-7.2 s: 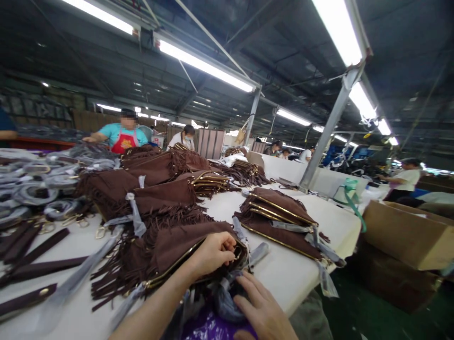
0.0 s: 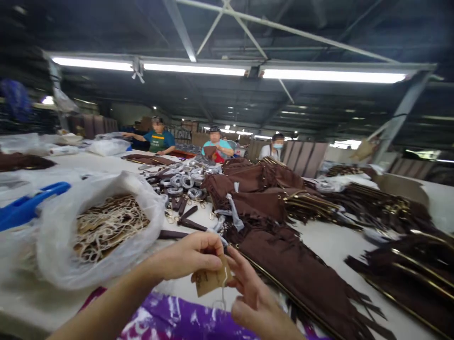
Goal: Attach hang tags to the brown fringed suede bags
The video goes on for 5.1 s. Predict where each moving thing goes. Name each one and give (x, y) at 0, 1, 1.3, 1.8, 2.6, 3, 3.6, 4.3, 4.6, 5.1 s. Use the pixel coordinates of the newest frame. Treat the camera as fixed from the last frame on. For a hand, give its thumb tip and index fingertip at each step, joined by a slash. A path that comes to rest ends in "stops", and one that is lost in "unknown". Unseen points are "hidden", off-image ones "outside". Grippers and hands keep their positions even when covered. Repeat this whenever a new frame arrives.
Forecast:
brown fringed suede bag: (298, 274) (298, 274) (287, 262) (283, 254) (290, 258) (292, 263) (298, 263) stops
kraft hang tag with white string: (211, 277) hidden hidden hidden hidden hidden hidden outside outside outside
left hand: (220, 267)/(219, 263) outside outside (348, 286)/(335, 275) (363, 325)/outside outside/(353, 333) (348, 333)/(354, 327) (330, 325)/(333, 307) (334, 329)/(335, 309) (342, 337)/(344, 325)

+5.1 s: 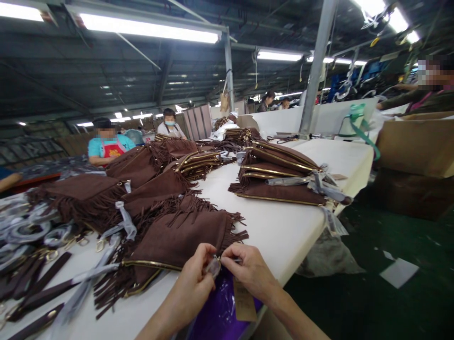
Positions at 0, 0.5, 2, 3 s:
kraft hang tag with white string: (245, 303) (245, 302) (244, 280) (231, 250)
left hand: (216, 271)/(218, 257) (213, 262)/(219, 266) (223, 248)/(220, 254) (213, 246)/(212, 246)
right hand: (224, 258)/(221, 266) (225, 261)/(224, 269) (225, 240)/(227, 241) (233, 244)/(238, 251)

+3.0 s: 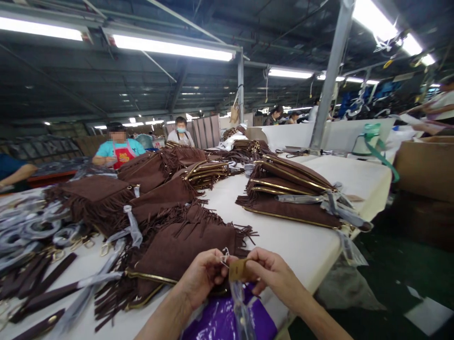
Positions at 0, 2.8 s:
left hand: (221, 264)/(219, 264) (43, 334)/(51, 326)
right hand: (244, 265)/(247, 272) outside

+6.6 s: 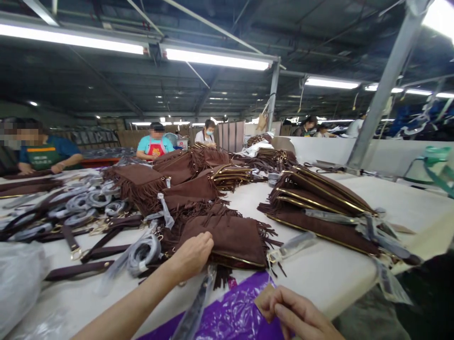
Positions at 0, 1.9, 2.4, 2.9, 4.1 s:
brown fringed suede bag: (223, 238) (223, 221) (223, 220) (221, 221) (221, 232)

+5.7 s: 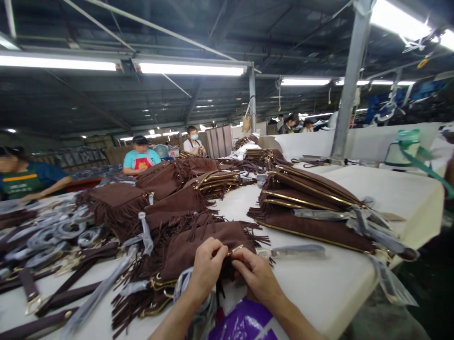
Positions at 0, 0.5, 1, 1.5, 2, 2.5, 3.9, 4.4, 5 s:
brown fringed suede bag: (206, 246) (196, 248) (195, 252) (197, 250) (202, 251) (201, 251) (200, 255) stops
coiled strap in plastic wrap: (193, 295) (193, 295) (193, 295) (193, 295) (193, 295) (193, 295) (189, 308) (192, 302) (200, 290)
left hand: (225, 247)/(224, 261) (228, 250)/(229, 260) (239, 267)/(236, 277) (235, 267)/(236, 274) (236, 264)/(238, 278) (236, 265)/(239, 281) (174, 284)/(186, 282) (177, 278)/(180, 283) (174, 254)/(178, 256)
right hand: (233, 261)/(230, 266) (238, 260)/(238, 256) (237, 252)/(237, 246) (236, 255)/(236, 258) (242, 262)/(239, 266) (240, 263)/(236, 270) outside/(189, 320) (195, 339)/(192, 322) (205, 313)/(200, 299)

